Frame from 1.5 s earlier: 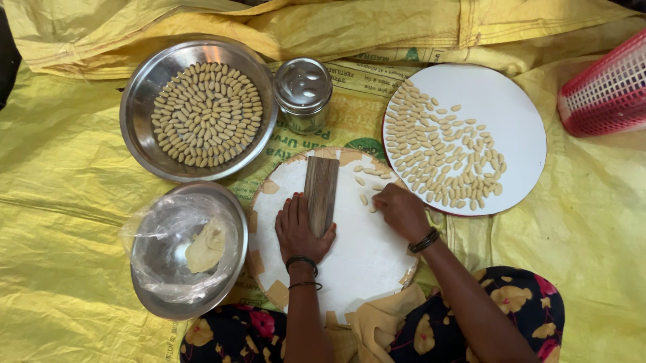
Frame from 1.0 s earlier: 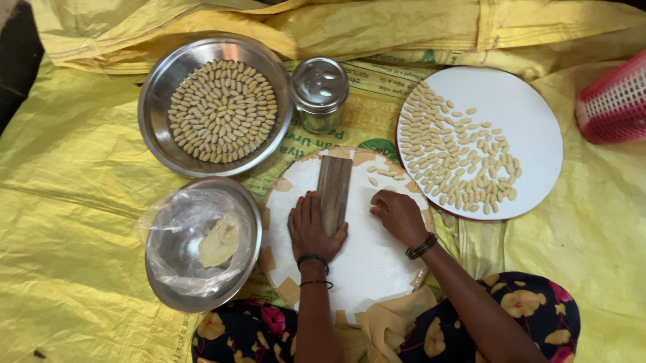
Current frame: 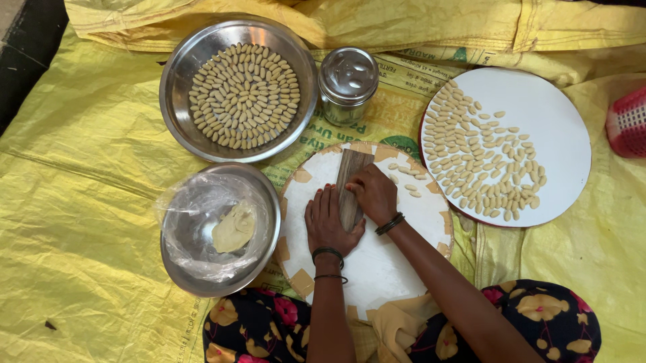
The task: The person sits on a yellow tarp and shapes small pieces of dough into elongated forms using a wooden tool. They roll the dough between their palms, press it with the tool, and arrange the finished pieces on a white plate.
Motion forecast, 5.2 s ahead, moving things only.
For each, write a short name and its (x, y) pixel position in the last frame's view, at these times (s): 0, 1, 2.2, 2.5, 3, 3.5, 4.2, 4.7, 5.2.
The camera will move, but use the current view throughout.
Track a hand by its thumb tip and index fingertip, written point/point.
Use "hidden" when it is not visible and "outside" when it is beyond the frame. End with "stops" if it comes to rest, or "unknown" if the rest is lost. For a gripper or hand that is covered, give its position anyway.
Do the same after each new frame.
ridged dough piece: hidden (353, 179) (357, 167) stops
oval dough piece: (420, 176) (420, 176) (420, 176) (420, 176) (420, 176) (420, 176) (420, 176) (422, 174) (434, 169)
left hand: (361, 222)/(333, 187) (361, 222)/(333, 188) (358, 223)/(333, 188) (361, 221)/(335, 186) (369, 221)/(340, 192) (439, 233)/(431, 205) (443, 231)/(434, 204) (440, 227)/(427, 201) (435, 227)/(423, 206)
right hand: (347, 185)/(352, 184) (351, 172)/(361, 170) (394, 162)/(391, 158) (405, 203)/(408, 195) (395, 207)/(397, 203) (503, 165)/(503, 159) (513, 171)/(504, 170) (430, 179)/(431, 175) (437, 173)/(439, 169)

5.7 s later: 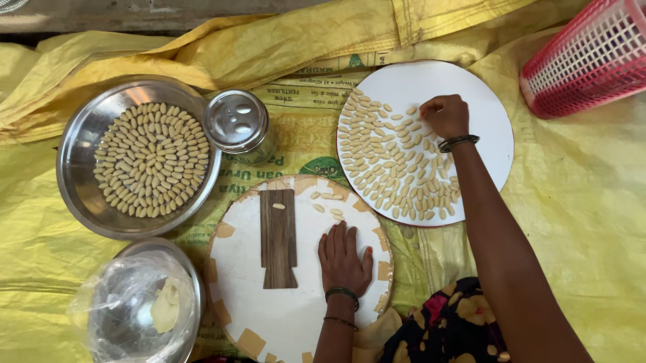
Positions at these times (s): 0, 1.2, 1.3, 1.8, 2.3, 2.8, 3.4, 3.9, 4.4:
oval dough piece: (337, 197) (365, 153) (388, 128) (402, 108) hidden hidden hidden hidden hidden
oval dough piece: (326, 196) (326, 196) (326, 196) (326, 196) (321, 194) (365, 137) (400, 104) hidden hidden
oval dough piece: (315, 195) (315, 195) (315, 195) (315, 195) (315, 195) (315, 195) (315, 195) (309, 195) (331, 165)
right hand: (427, 115)/(423, 113) (366, 155)/(365, 150) (392, 134)/(388, 124) (410, 109)/(402, 103) (326, 198)/(325, 194) (366, 141)/(363, 132) (402, 102)/(397, 99) (322, 199)/(309, 197) (334, 167)/(330, 164)

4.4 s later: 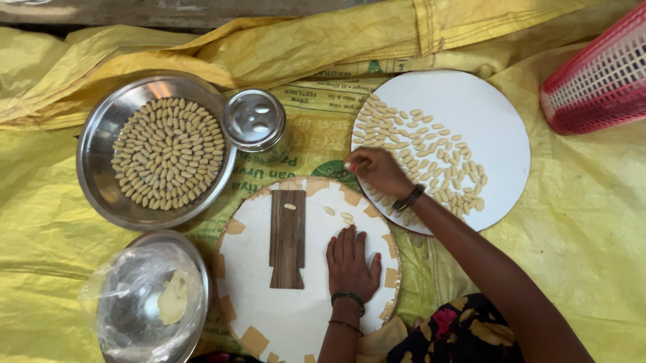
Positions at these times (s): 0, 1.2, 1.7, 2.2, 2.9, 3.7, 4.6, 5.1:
oval dough piece: (329, 210) (329, 210) (334, 201) (454, 122) hidden hidden hidden hidden
oval dough piece: (346, 215) (346, 215) (346, 215) (346, 215) (346, 215) (350, 211) (461, 126) hidden
right hand: (351, 168)/(348, 165) (343, 202)/(344, 198) (338, 205)/(336, 199) (458, 120)/(458, 118) (426, 132)/(425, 126) (357, 214)/(356, 212) (468, 125)/(463, 122) (392, 167)/(386, 165)

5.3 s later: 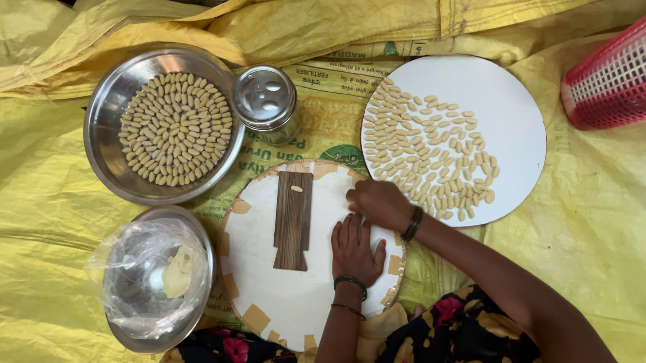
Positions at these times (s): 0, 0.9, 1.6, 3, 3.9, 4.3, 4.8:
ridged dough piece: (297, 189) (297, 189) (297, 189) (506, 139) hidden hidden hidden
oval dough piece: (352, 205) (480, 121) hidden hidden hidden hidden hidden
left hand: (382, 242)/(366, 221) (383, 243)/(368, 220) (384, 242)/(369, 220) (389, 239)/(375, 217) (381, 193)/(359, 180) stops
right hand: (355, 207)/(358, 204) (481, 124)/(480, 120) (454, 127)/(450, 119) (503, 141)/(504, 132) (508, 133)/(510, 126) (493, 179)/(488, 168) (493, 185)/(491, 181)

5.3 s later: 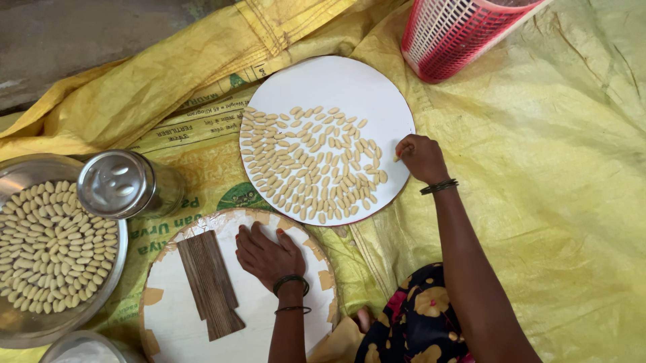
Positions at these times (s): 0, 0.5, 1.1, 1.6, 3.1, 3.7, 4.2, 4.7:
left hand: (279, 230)/(253, 223) (278, 230)/(252, 224) (277, 231)/(251, 224) (277, 232)/(251, 225) (358, 273)/(335, 258) (357, 270)/(336, 258) stops
right hand: (404, 150)/(398, 152) (379, 188)/(381, 173) (375, 181)/(382, 178) (388, 173)/(390, 170) (384, 168)/(380, 166) (377, 188)/(379, 179) (375, 188)/(385, 182) (363, 178)/(366, 177)

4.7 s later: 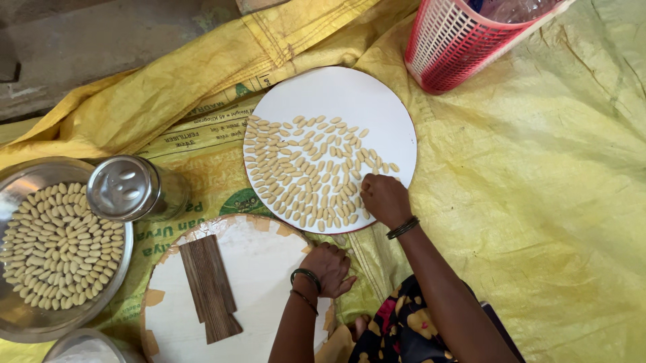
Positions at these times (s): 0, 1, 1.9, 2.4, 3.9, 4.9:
right hand: (364, 191)/(366, 191) (376, 170)/(375, 165) (354, 184)/(351, 185) (358, 201)/(356, 197) (364, 209)/(364, 204) (371, 193)/(369, 195)

